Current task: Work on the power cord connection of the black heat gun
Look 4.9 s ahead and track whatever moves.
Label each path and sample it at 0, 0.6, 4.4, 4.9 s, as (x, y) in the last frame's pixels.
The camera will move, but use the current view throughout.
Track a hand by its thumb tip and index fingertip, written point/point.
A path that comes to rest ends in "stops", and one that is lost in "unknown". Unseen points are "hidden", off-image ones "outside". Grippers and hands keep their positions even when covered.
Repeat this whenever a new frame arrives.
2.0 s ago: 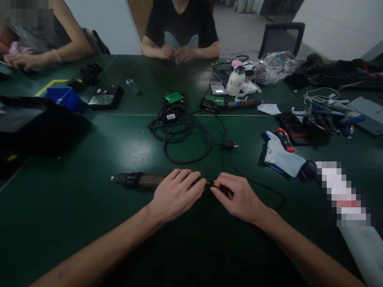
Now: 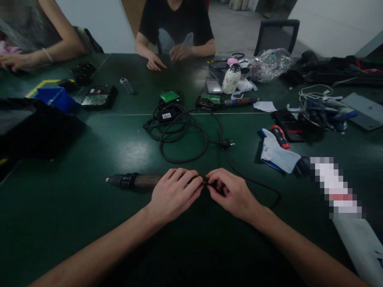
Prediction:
left hand: (200, 186)/(201, 179) (201, 188)/(205, 181) (215, 229)/(213, 228) (198, 191)/(205, 183)

